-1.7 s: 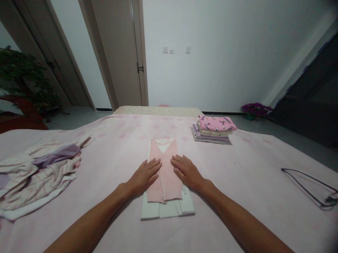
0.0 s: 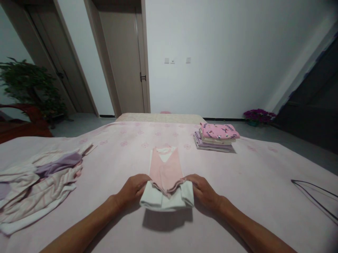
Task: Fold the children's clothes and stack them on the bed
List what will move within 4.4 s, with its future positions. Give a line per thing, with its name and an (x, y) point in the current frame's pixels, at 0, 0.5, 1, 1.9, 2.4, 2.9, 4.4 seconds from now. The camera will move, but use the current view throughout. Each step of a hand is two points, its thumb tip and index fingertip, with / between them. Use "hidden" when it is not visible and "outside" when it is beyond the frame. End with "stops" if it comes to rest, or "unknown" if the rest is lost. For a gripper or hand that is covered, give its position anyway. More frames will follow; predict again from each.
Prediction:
pink and white child's top: (166, 183) (166, 168) (165, 169) (166, 169) (165, 169) (165, 167) (161, 165)
left hand: (148, 184)/(152, 186) (152, 171)/(152, 174) unknown
right hand: (187, 183)/(181, 183) (180, 164)/(179, 167) (181, 161)/(176, 159) (179, 160)/(178, 159) (186, 175)/(177, 165) (181, 179)/(177, 166) (176, 164)/(175, 156)

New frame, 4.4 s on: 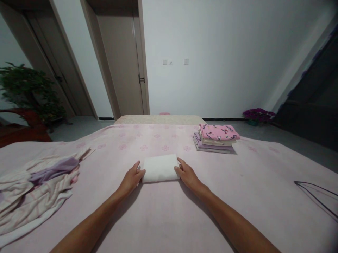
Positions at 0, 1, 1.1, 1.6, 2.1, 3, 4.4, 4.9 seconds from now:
pink and white child's top: (161, 169) (160, 169) (160, 169) (162, 170) (162, 169) (161, 170) (195, 131) (223, 127)

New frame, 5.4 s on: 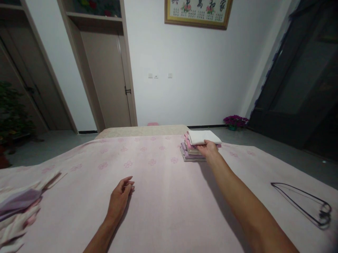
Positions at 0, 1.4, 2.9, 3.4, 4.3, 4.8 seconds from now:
cream striped pants: (13, 226) (13, 226) outside (63, 197) (78, 189) (78, 189)
lavender garment: (18, 202) (18, 202) (5, 193) (37, 230) (43, 223) (43, 223)
left hand: (132, 182)/(132, 178) (133, 184)/(136, 182) outside (112, 208)/(118, 199) (110, 218)/(118, 209) (110, 217)/(118, 208)
right hand: (201, 141)/(200, 135) (192, 136)/(190, 132) (173, 197)/(170, 186) (180, 204)/(179, 189) (202, 196)/(200, 187) (203, 197)/(200, 187)

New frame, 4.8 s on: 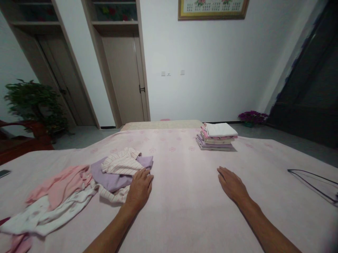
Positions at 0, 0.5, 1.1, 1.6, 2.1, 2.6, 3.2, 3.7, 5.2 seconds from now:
cream striped pants: (121, 164) (121, 164) (121, 164) (121, 164) (121, 164) (121, 164) (121, 164) (121, 164) (160, 184)
lavender garment: (108, 178) (108, 178) (108, 178) (108, 178) (108, 178) (108, 178) (108, 178) (108, 178) (116, 169)
left hand: (150, 182)/(154, 177) (149, 182)/(154, 177) (149, 182)/(154, 177) (150, 182)/(155, 177) (150, 181)/(155, 177) (150, 182)/(155, 177) (150, 181)/(155, 177) (150, 177)/(153, 171) (139, 175)/(139, 163)
right hand: (221, 176)/(218, 170) (221, 175)/(218, 170) (221, 175)/(218, 170) (221, 176)/(218, 169) (221, 175)/(218, 170) (222, 176)/(218, 170) (221, 176)/(218, 170) (221, 177)/(218, 170) (185, 177)/(184, 169)

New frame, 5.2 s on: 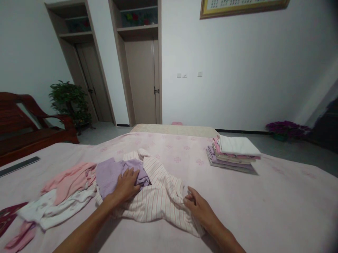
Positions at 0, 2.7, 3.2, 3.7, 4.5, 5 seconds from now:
cream striped pants: (158, 197) hidden (179, 192) (180, 194) (184, 194) (181, 194)
lavender garment: (115, 174) (79, 171) stops

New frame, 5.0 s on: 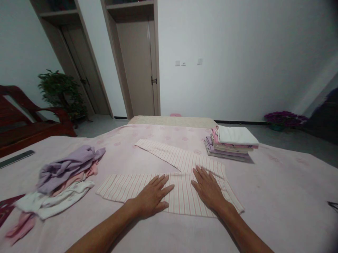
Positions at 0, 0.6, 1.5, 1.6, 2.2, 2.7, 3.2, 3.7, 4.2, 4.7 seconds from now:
cream striped pants: (178, 183) (178, 181) (190, 186) (193, 186) (196, 188) (190, 192) (180, 183) (179, 182) (179, 182) hidden
left hand: (168, 207)/(175, 187) (122, 184)/(126, 173) (196, 181)/(197, 170) (195, 181)/(197, 170) (196, 182)/(201, 174) (196, 183)/(201, 173) (167, 155)/(166, 150) (148, 147)/(146, 143) (156, 149)/(157, 144) unknown
right hand: (193, 182)/(193, 171) (194, 182)/(194, 172) (206, 166)/(209, 159) (207, 165)/(209, 158) (220, 164)/(221, 164) (202, 167)/(203, 162) (200, 171)/(201, 164) stops

